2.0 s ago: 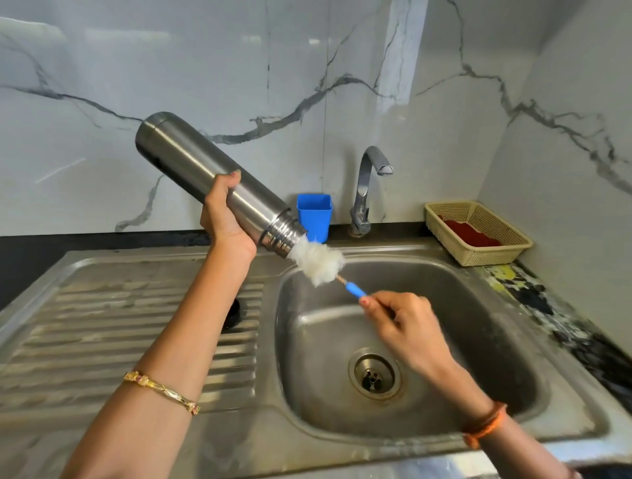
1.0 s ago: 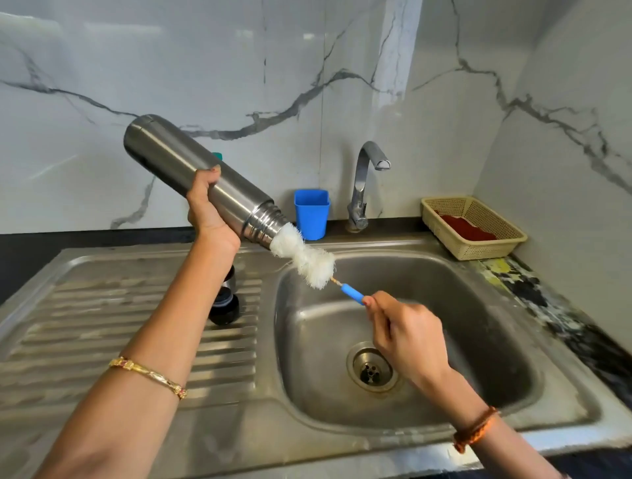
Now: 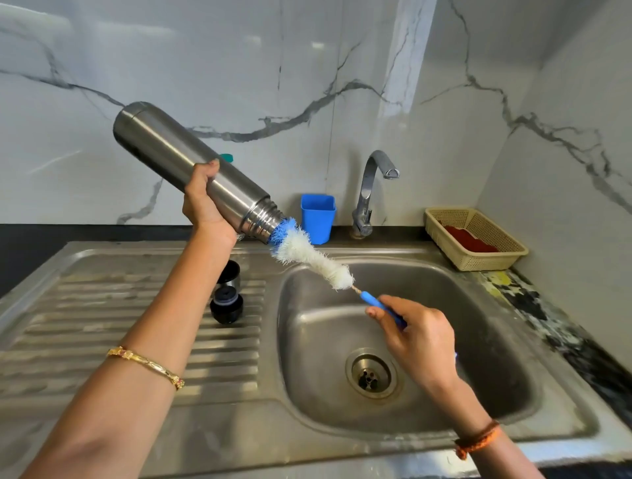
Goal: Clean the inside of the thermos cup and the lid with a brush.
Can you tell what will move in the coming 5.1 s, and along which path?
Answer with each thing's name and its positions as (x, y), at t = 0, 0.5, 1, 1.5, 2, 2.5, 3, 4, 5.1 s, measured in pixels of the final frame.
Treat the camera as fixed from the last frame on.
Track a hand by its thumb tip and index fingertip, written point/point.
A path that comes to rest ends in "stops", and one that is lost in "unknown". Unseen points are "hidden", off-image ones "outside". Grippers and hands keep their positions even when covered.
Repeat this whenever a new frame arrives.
stainless steel thermos: (197, 172) (208, 177) (195, 187) (200, 178) (210, 180) (203, 185) (188, 178) (193, 176) (189, 183)
blue and white bottle brush: (339, 277) (352, 275) (348, 266) (346, 278) (344, 292) (344, 285) (343, 273) (352, 286) (335, 295)
left hand: (226, 164)/(226, 166) (234, 171)/(234, 172) (216, 178)/(220, 180) (224, 170)/(224, 172) (234, 175)/(233, 176) (213, 175)/(225, 173) (204, 170)/(213, 169) (217, 173)/(219, 171) (203, 176)/(213, 176)
right hand: (362, 312)/(372, 321) (392, 294)/(402, 325) (383, 288)/(387, 290) (371, 296)/(384, 324) (375, 304)/(377, 334) (378, 292)/(377, 325) (376, 286)/(379, 309) (377, 309)/(385, 321) (379, 310)/(390, 345)

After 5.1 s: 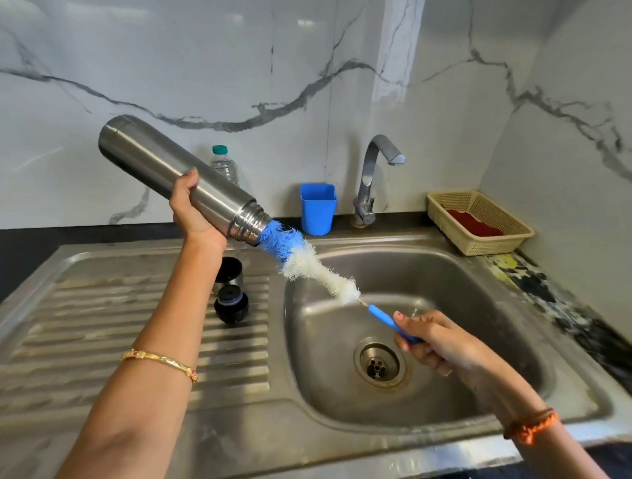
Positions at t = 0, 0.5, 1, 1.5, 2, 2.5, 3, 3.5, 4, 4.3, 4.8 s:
stainless steel thermos: (185, 180) (188, 176) (158, 182) (198, 194) (225, 281) (211, 309) (179, 337) (196, 332) (197, 331) (198, 334) (202, 332)
blue and white bottle brush: (346, 290) (344, 296) (369, 276) (371, 248) (351, 237) (322, 274) (308, 289) (298, 400) (280, 406) (287, 390) (283, 387)
left hand: (199, 172)/(209, 171) (201, 165)/(211, 168) (178, 167)/(185, 177) (233, 172)/(218, 190) (195, 246)/(240, 258) (164, 291)/(231, 294) (167, 335)/(189, 346) (208, 304)/(187, 260) (215, 299)/(187, 255) (216, 303)/(181, 255) (229, 325)/(192, 284)
right hand: (391, 304)/(405, 340) (396, 325)/(422, 356) (409, 321)/(400, 343) (397, 313)/(388, 311) (379, 299)/(368, 295) (349, 341)/(332, 336) (340, 356)/(311, 362) outside outside outside/(292, 468) outside/(316, 425)

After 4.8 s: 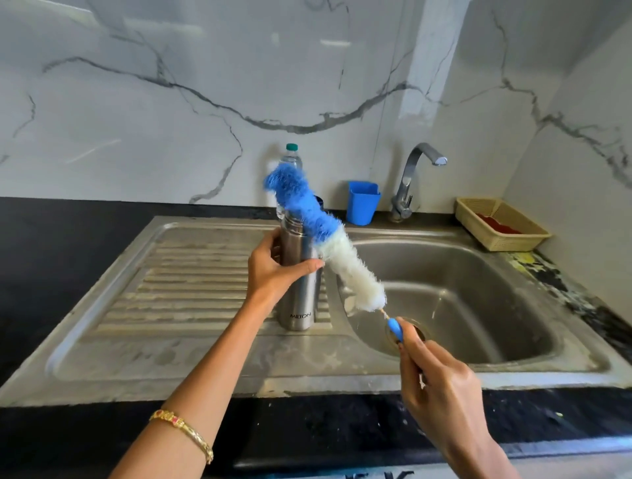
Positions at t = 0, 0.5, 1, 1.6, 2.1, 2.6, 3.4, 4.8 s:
stainless steel thermos: (300, 269) (301, 265) (283, 229) (283, 226) (290, 218) (284, 215) (301, 220) (320, 214)
blue and white bottle brush: (370, 295) (386, 294) (424, 275) (405, 279) (408, 273) (407, 274) (419, 260) (412, 252)
left hand: (320, 264)/(294, 234) (330, 282)/(297, 248) (308, 248)/(285, 199) (287, 254)/(287, 206) (296, 243)/(296, 193) (294, 245)/(290, 191) (321, 246)/(303, 196) (343, 225)/(313, 191)
right hand: (408, 347)/(390, 323) (437, 336)/(425, 307) (450, 329)/(437, 301) (430, 337)/(416, 311) (430, 330)/(417, 307) (433, 327)/(423, 300) (436, 318)/(433, 285) (428, 308)/(435, 275)

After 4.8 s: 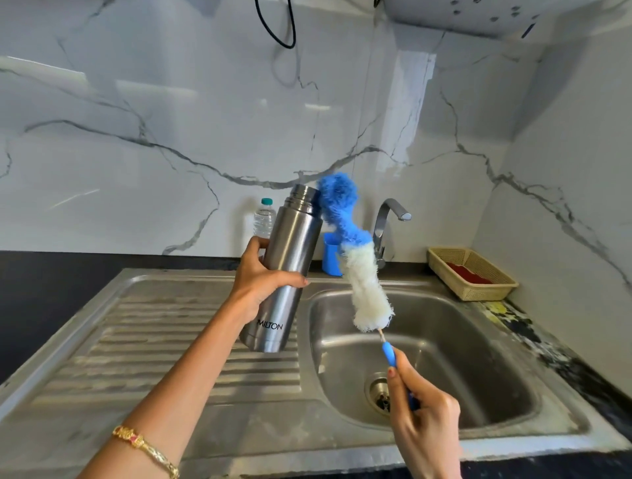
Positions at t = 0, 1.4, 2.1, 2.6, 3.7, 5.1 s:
stainless steel thermos: (285, 271) (310, 252) (299, 269) (300, 261) (299, 256) (304, 268)
blue and white bottle brush: (373, 311) (375, 270) (356, 286) (353, 282) (367, 286) (355, 292)
left hand: (308, 282)/(279, 248) (329, 249)/(302, 230) (309, 264)/(305, 244) (309, 253)/(307, 244) (312, 224)/(311, 229) (312, 238)/(302, 231)
right hand: (392, 372)/(397, 336) (394, 315)/(380, 311) (368, 331)/(359, 324) (365, 331)/(359, 313) (369, 340)/(374, 320) (367, 330)/(356, 336)

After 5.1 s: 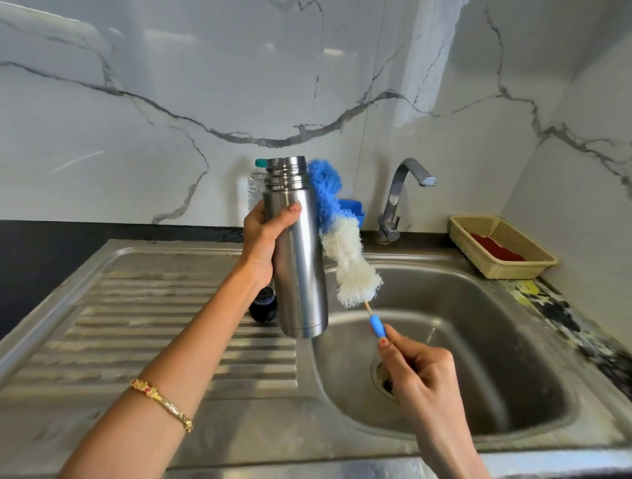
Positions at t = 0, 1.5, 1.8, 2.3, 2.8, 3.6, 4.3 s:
stainless steel thermos: (296, 250) (194, 364) (174, 363) (180, 371) (203, 368) (183, 375) (170, 388)
blue and white bottle brush: (359, 284) outside (226, 469) (249, 446) (253, 380) (230, 376) (281, 420)
left hand: (305, 213)/(296, 203) (192, 321)/(170, 305) (165, 327)/(158, 310) (176, 342)/(178, 299) (215, 344)/(198, 294) (182, 325)/(161, 306) (148, 341)/(121, 323)
right hand: (374, 333)/(359, 341) outside outside outside (259, 452)/(249, 478) (232, 442)/(228, 460) (284, 460)/outside

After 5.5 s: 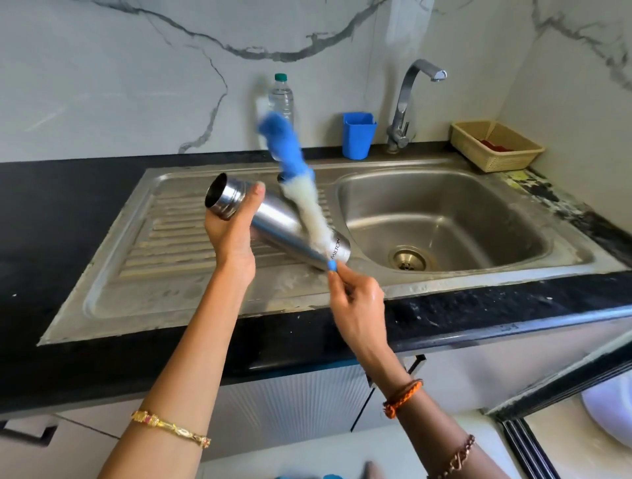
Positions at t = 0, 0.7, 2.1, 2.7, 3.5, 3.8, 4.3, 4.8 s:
stainless steel thermos: (281, 224) (293, 222) (303, 219) (307, 223) (303, 225) (309, 221) (313, 223) (312, 215)
blue and white bottle brush: (321, 238) (324, 218) (327, 223) (364, 237) (370, 245) (355, 237) (370, 243) (350, 224)
left hand: (267, 183)/(240, 181) (287, 199)/(255, 183) (298, 197)/(262, 172) (294, 196)/(258, 178) (274, 196)/(235, 188) (297, 193)/(263, 184) (309, 203)/(276, 182) (296, 184)/(270, 174)
right hand: (335, 269)/(322, 273) (334, 250)/(325, 271) (346, 260)/(330, 263) (373, 259)/(370, 281) (379, 268)/(378, 291) (367, 262)/(359, 278) (376, 265)/(374, 288) (362, 250)/(362, 278)

